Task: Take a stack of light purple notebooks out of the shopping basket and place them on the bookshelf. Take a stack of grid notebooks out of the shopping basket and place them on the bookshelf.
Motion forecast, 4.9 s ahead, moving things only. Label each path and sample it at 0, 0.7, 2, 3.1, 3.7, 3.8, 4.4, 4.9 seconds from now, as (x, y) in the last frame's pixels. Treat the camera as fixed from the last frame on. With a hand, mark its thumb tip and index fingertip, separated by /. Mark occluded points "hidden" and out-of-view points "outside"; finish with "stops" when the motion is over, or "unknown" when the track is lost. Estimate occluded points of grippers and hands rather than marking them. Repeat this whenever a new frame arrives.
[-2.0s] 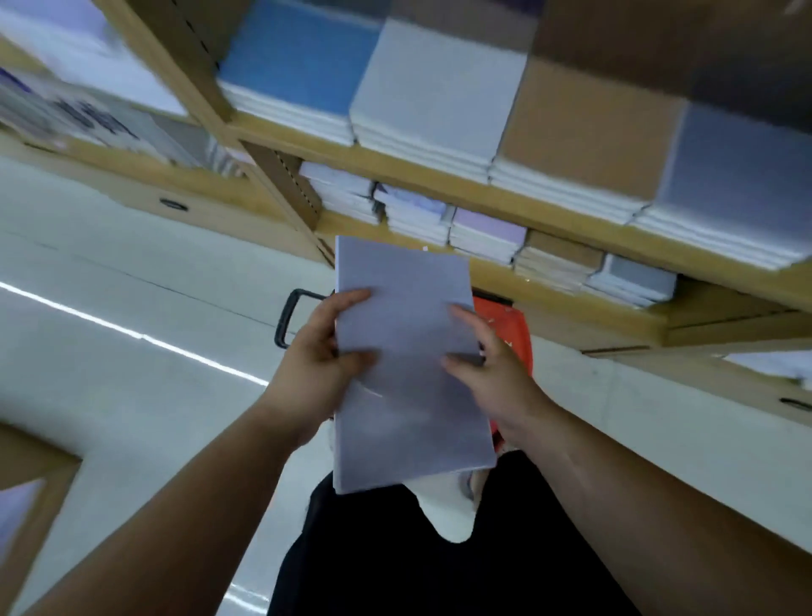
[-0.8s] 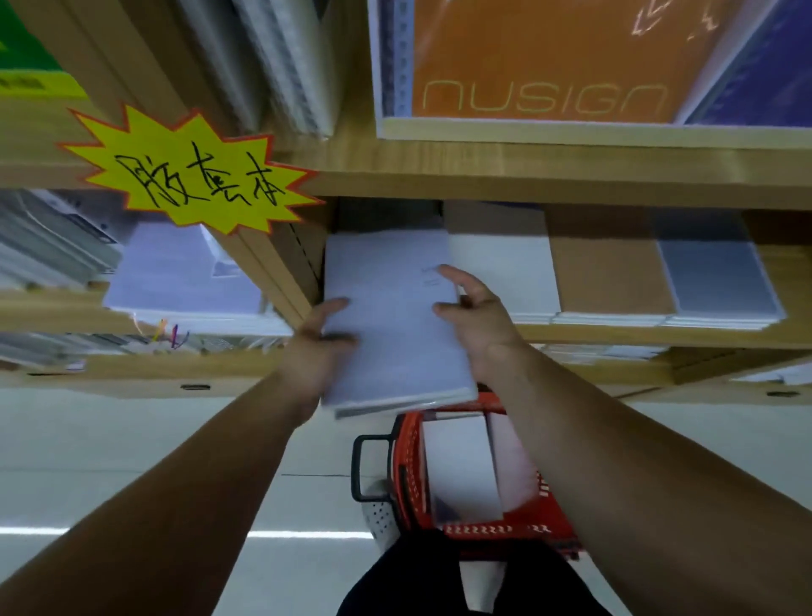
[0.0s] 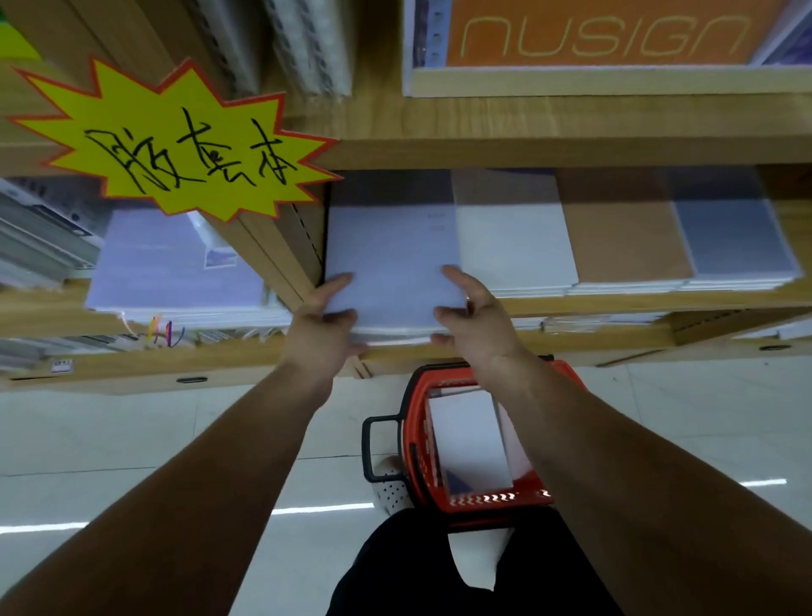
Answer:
stack of light purple notebooks: (393, 251) (391, 217) (418, 237) hidden hidden hidden hidden hidden
stack of white grid notebooks: (516, 451) (516, 451) (516, 451) (516, 451) (516, 451) (516, 451) (531, 426) (501, 419)
left hand: (352, 313)/(350, 274) (384, 285)/(368, 253) (399, 286)/(423, 238) (465, 450)/(450, 426) (462, 445)/(447, 422) (464, 449)/(446, 420) (465, 449)/(448, 417) (456, 449)/(447, 419)
right hand: (434, 312)/(440, 267) (439, 277)/(451, 236) (430, 248)/(439, 211) (487, 444)/(491, 425) (497, 438)/(497, 422) (502, 435)/(499, 423) (506, 439)/(503, 421) (496, 443)/(488, 425)

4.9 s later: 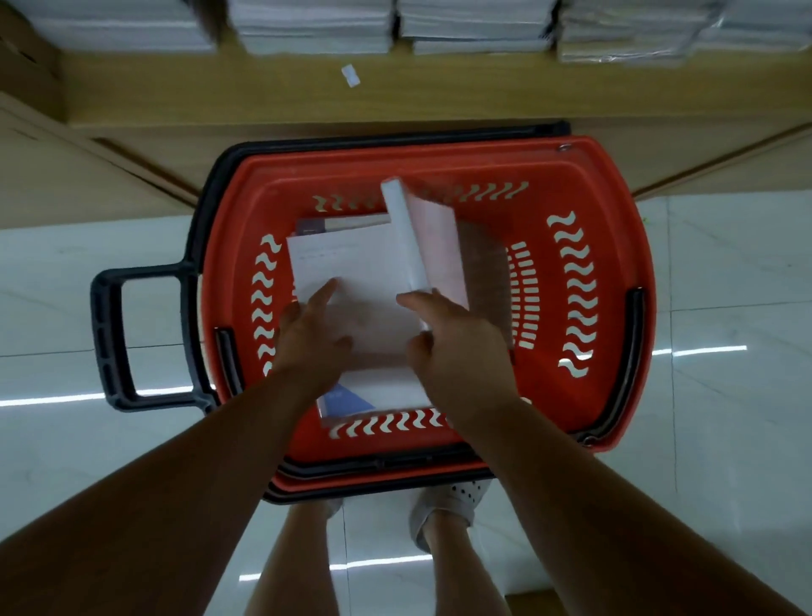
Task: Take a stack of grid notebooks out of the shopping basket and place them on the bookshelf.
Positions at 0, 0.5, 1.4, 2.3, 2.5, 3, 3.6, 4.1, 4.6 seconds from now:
stack of white grid notebooks: (428, 269) (394, 302) (372, 308) (395, 318) (398, 322) (438, 357) hidden hidden hidden
white notebooks with blue triangle: (359, 320) (322, 315) (361, 318) (384, 329) (386, 331) (406, 346) hidden hidden hidden
left hand: (348, 335)/(333, 278) (365, 325)/(299, 261) (353, 330)/(333, 267) (369, 342)/(345, 269) (364, 343)/(353, 271) (326, 417)/(314, 224) unknown
right hand: (417, 325)/(401, 286) (397, 325)/(452, 251) (411, 328)/(408, 282) (426, 326)/(420, 289) (433, 330)/(427, 296) (531, 377)/(526, 290) unknown

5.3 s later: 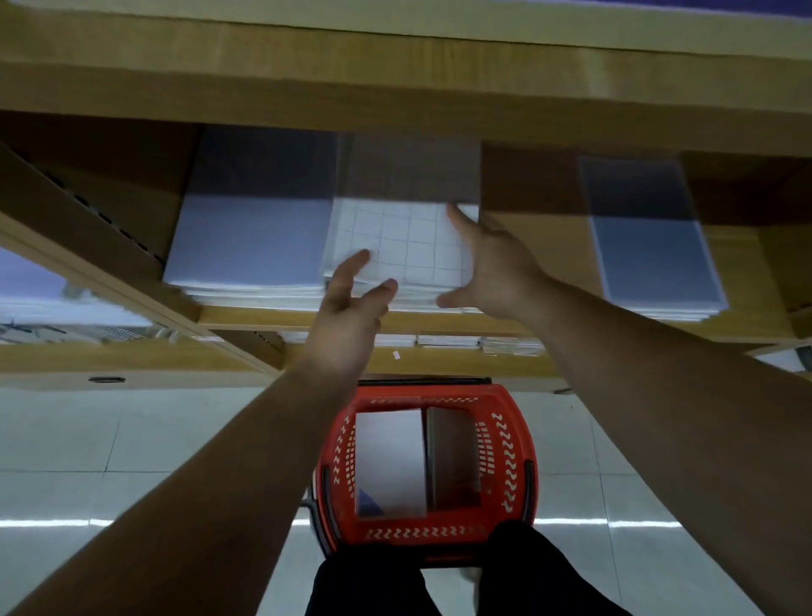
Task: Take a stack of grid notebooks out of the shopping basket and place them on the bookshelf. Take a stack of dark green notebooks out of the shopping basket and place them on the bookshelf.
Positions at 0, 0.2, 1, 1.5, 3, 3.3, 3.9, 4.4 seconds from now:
stack of white grid notebooks: (406, 218) (409, 216) (408, 221) (532, 232) (532, 267) stops
white notebooks with blue triangle: (400, 229) (402, 226) (382, 226) (369, 226) stops
left hand: (397, 290)/(384, 254) (387, 290)/(376, 250) (392, 254)/(350, 228) (511, 296)/(484, 236) (406, 463)/(395, 441) (390, 467)/(375, 446) (377, 460)/(374, 435) (373, 472)/(376, 442)
right hand: (434, 304)/(454, 200) (445, 297)/(453, 209) (448, 253)/(465, 211) (590, 254)/(591, 214) (450, 459)/(454, 450) (420, 465)/(426, 451) (407, 462)/(411, 439) (429, 462)/(427, 447)

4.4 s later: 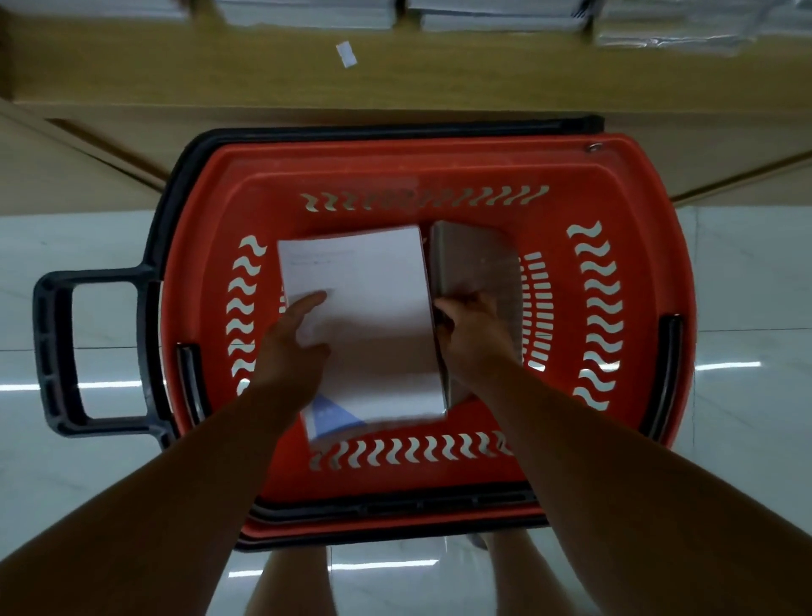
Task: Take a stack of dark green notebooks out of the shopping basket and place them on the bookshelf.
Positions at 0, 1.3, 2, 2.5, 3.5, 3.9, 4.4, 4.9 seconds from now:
white notebooks with blue triangle: (362, 333) (320, 326) (363, 333) hidden hidden hidden hidden hidden
stack of dark green notebooks: (475, 305) (414, 319) (371, 324) hidden hidden hidden hidden hidden
left hand: (325, 347)/(328, 291) (336, 324)/(305, 271) (346, 338)/(342, 264) unknown
right hand: (439, 325)/(435, 298) (416, 326)/(458, 260) (391, 342)/(410, 271) unknown

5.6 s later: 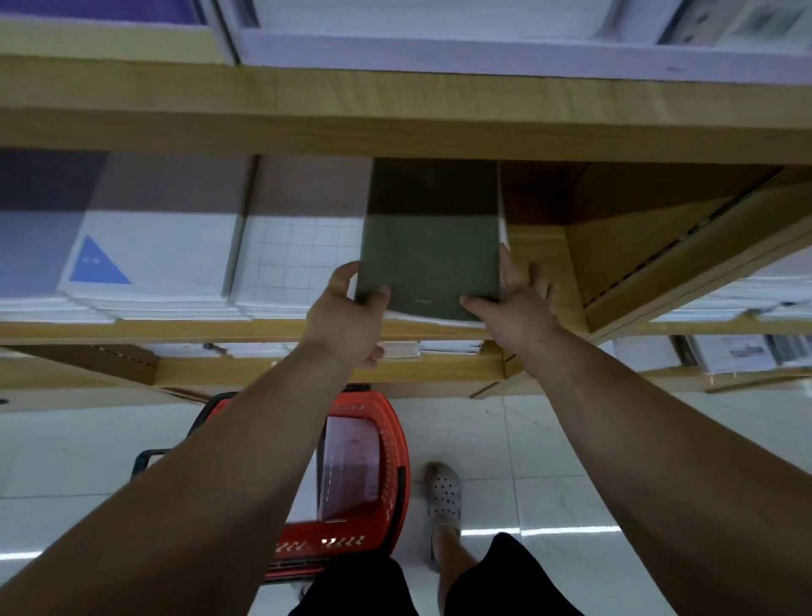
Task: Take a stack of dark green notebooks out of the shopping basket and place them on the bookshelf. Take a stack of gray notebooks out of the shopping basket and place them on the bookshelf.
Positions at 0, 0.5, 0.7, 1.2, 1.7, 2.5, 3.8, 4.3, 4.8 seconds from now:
stack of dark green notebooks: (430, 238) (298, 235) (295, 237) (302, 225) (290, 231) stops
stack of gray two-tone notebooks: (350, 465) (350, 465) (350, 465) (350, 465) (350, 465) (350, 465) (351, 467) (358, 469) (313, 471)
white notebooks with moon picture: (306, 489) (306, 489) (306, 489) (306, 489) (306, 489) (306, 489) (306, 489) (306, 489) (268, 480)
left hand: (384, 286)/(368, 262) (232, 287)/(232, 259) (269, 310)/(239, 271) (268, 292)/(259, 242) (201, 433)/(199, 389) (255, 486)/(249, 455) (277, 465)/(269, 429) (276, 473)/(270, 432) (258, 449)/(261, 437)
right hand: (460, 295)/(497, 236) (349, 280)/(385, 226) (352, 278)/(375, 227) (342, 297)/(345, 238) (303, 414)/(324, 360) (280, 479)/(296, 459) (326, 457)/(326, 438) (342, 460)/(342, 458) (270, 468)/(267, 449)

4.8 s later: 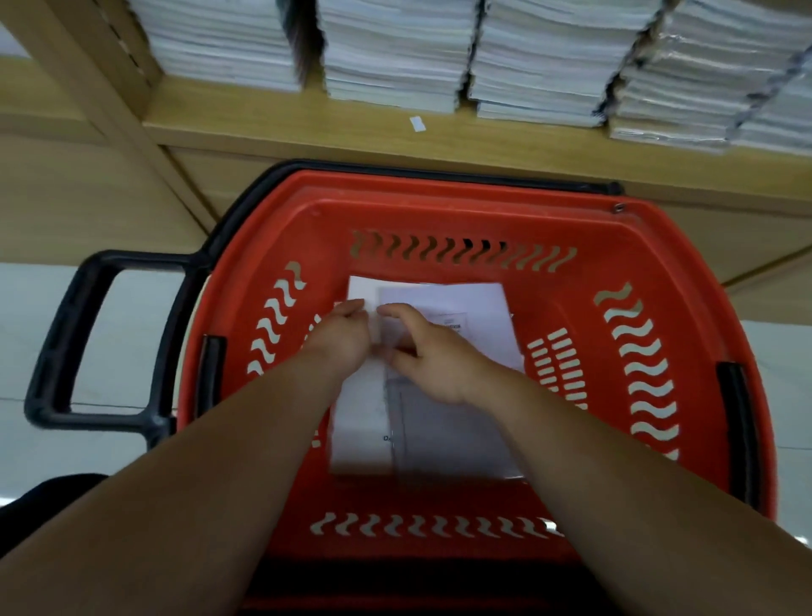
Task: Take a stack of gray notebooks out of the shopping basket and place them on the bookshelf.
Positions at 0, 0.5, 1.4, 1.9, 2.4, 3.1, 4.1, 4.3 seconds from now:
stack of gray two-tone notebooks: (450, 381) (417, 374) (655, 268) hidden hidden hidden hidden hidden
white notebooks with moon picture: (364, 387) (405, 378) (559, 322) hidden hidden hidden hidden hidden
left hand: (352, 321)/(350, 308) (397, 352)/(356, 278) (427, 231)/(470, 79) unknown
right hand: (386, 352)/(378, 317) (433, 351)/(473, 297) (637, 238)/(642, 118) unknown

